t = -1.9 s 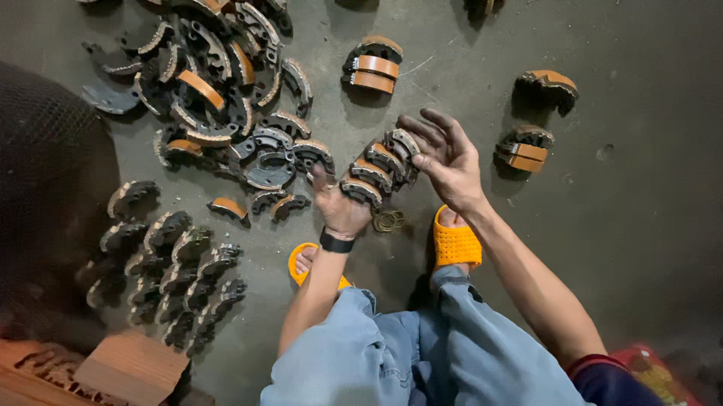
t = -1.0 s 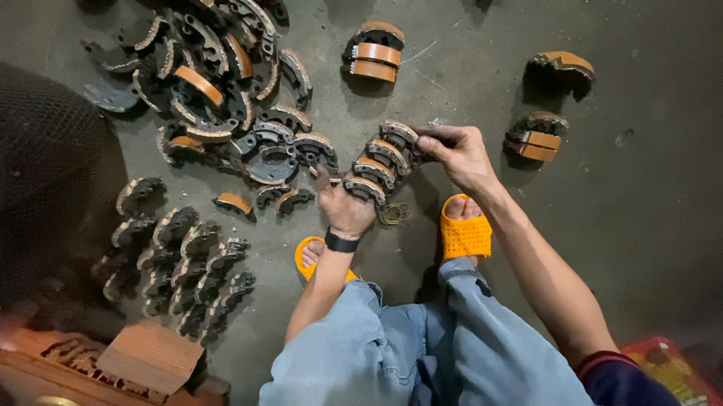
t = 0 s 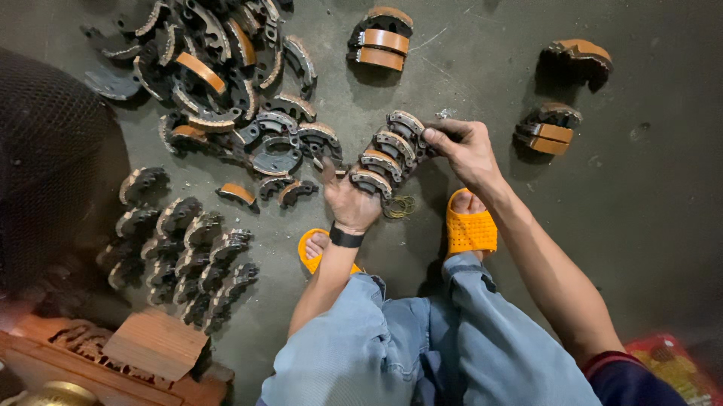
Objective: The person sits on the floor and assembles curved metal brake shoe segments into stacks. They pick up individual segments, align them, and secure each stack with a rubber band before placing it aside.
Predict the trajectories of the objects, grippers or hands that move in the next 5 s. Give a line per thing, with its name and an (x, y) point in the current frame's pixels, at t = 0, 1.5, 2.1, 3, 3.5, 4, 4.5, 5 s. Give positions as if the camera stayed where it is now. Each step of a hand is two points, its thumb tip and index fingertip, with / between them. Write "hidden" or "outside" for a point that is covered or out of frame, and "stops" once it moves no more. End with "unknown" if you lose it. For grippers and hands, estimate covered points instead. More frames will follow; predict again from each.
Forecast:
stack of three brake shoes: (382, 166) (385, 163) (382, 168) (387, 151) (389, 155) (384, 157) (381, 161) (386, 162)
curved brake shoe: (407, 125) (413, 118) (455, 36) stops
curved brake shoe: hidden hidden outside (440, 105) outside (465, 10) stops
curved brake shoe: hidden hidden outside outside outside outside (489, 38) outside
left hand: (319, 155)/(375, 150) (329, 162)/(372, 152) (329, 164)/(388, 147) (323, 140)/(386, 126) (329, 147)/(408, 125) (327, 150)/(394, 131) (318, 145)/(386, 133) (331, 155)/(396, 133)
right hand: (425, 134)/(423, 133) (426, 130)/(432, 119) outside (436, 123)/(454, 91) (493, 4)/outside outside (470, 56)/(489, 24) outside

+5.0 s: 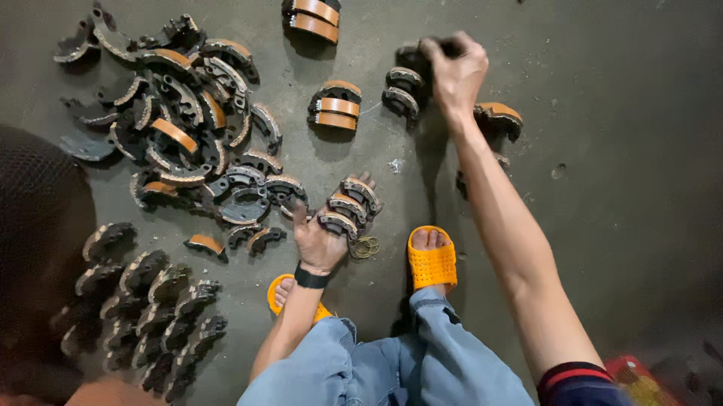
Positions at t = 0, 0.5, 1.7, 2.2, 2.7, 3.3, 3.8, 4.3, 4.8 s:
stack of three brake shoes: (349, 208) (335, 211) (366, 212) (342, 226) (252, 271) (260, 265) (263, 262) (288, 252) (289, 239)
curved brake shoe: (420, 54) (412, 66) stops
yellow rubber band: hidden hidden hidden hidden hidden hidden (353, 207) (369, 192) (368, 203)
left hand: (298, 204)/(356, 182) (278, 201)/(332, 192) (338, 202)/(348, 181) (307, 217)/(320, 204) (248, 255)/(263, 255) (280, 270)/(276, 250) (291, 255)/(278, 250) (309, 256)/(301, 244) (309, 242)/(302, 233)
right hand: (426, 43)/(433, 41) (369, 201)/(373, 181) (373, 226)/(369, 199) (344, 239)/(316, 226) (285, 315)/(253, 310) (374, 228)/(379, 230) (366, 222)/(374, 221) (383, 191)/(391, 190) (394, 187)/(391, 179)

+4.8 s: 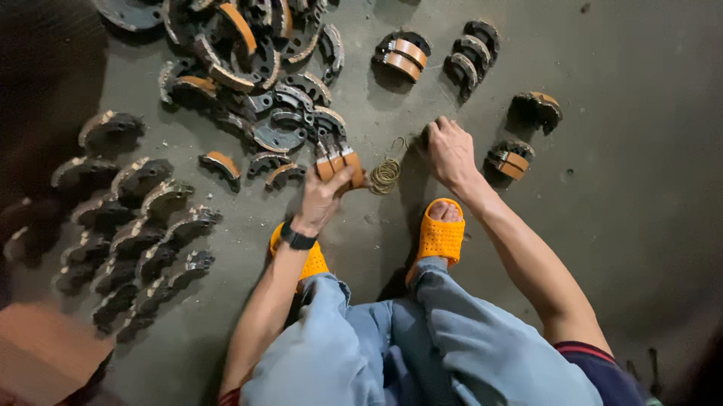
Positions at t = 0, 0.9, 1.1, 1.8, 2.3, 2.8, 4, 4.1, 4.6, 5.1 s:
stack of three brake shoes: (339, 167) (376, 142) (376, 169) (374, 123) (363, 134) (373, 193) (427, 129) (470, 94) (533, 7) (533, 7)
curved brake shoe: (461, 70) (461, 70) (461, 70) (461, 70) (461, 70) (461, 70) (461, 70) (461, 70) (461, 70) (464, 50)
curved brake shoe: (472, 52) (472, 52) (472, 52) (472, 52) (472, 52) (472, 52) (472, 52) (472, 52) (472, 52) (473, 36)
yellow rubber band: (423, 150) (436, 162) (432, 159) (392, 129) (405, 167) (422, 198) hidden hidden hidden hidden
left hand: (360, 174)/(353, 164) (403, 165)/(395, 154) (409, 178)/(399, 173) (369, 148)/(366, 141) (382, 152)/(377, 143) (392, 219)/(388, 197) (400, 150)/(415, 146) (409, 152)/(418, 134) (391, 185)/(394, 174) (387, 193)/(391, 189)
right hand: (433, 150)/(432, 142) (432, 190)/(434, 161) (428, 174)/(435, 163) (452, 124)/(397, 117) (418, 215)/(408, 192) (421, 214)/(422, 208) (416, 158)/(440, 126) (455, 124)/(485, 90) (493, 38)/(541, 3) (475, 64)/(491, 41)

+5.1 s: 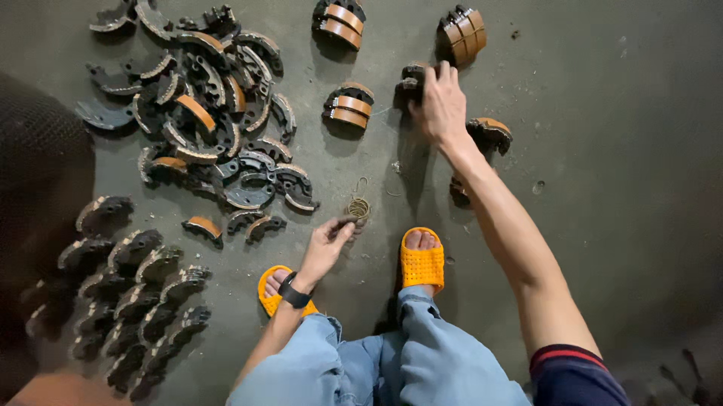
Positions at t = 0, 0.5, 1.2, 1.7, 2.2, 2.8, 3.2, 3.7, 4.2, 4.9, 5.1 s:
stack of three brake shoes: hidden (425, 76) (331, 208) (304, 217) (298, 213) (308, 197) (338, 192) (279, 202) (279, 159) (306, 175) (312, 229)
yellow rubber band: (394, 185) (394, 185) (394, 185) (394, 185) (394, 185) (373, 192) (351, 200) (338, 197) (316, 185) (308, 203) (335, 226)
left hand: (353, 232)/(359, 227) (351, 226)/(357, 220) (302, 170)/(351, 194) (303, 216)/(312, 220) (333, 226)/(328, 214) (340, 206)/(332, 198) (314, 179)/(343, 185) (325, 211)/(316, 205) (301, 156)/(297, 159) (343, 207)/(326, 182) (343, 255)/(337, 236)
right hand: (420, 101)/(429, 79) (423, 94)/(436, 61) (332, 222)/(317, 212) (361, 183)/(356, 182) (406, 195)/(410, 195) (405, 192)/(403, 184) (356, 214)/(356, 207) (352, 218)/(358, 205) (334, 203)/(343, 213) (330, 261)/(313, 223) (336, 241)/(339, 235)

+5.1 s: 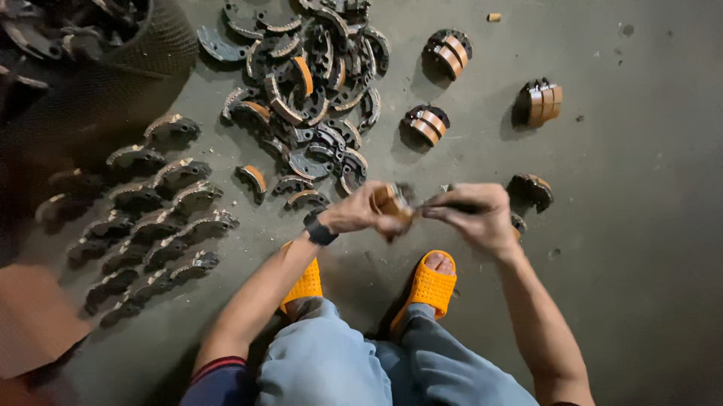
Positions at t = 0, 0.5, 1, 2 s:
stack of three brake shoes: (392, 204) (427, 200) (413, 193) (430, 192)
left hand: (414, 235)/(410, 219) (420, 205)/(422, 206) (410, 198)/(409, 209) (417, 199)/(418, 199)
right hand: (416, 220)/(421, 215) (423, 178)/(426, 159) (401, 212)/(420, 204) (417, 215)/(453, 181)

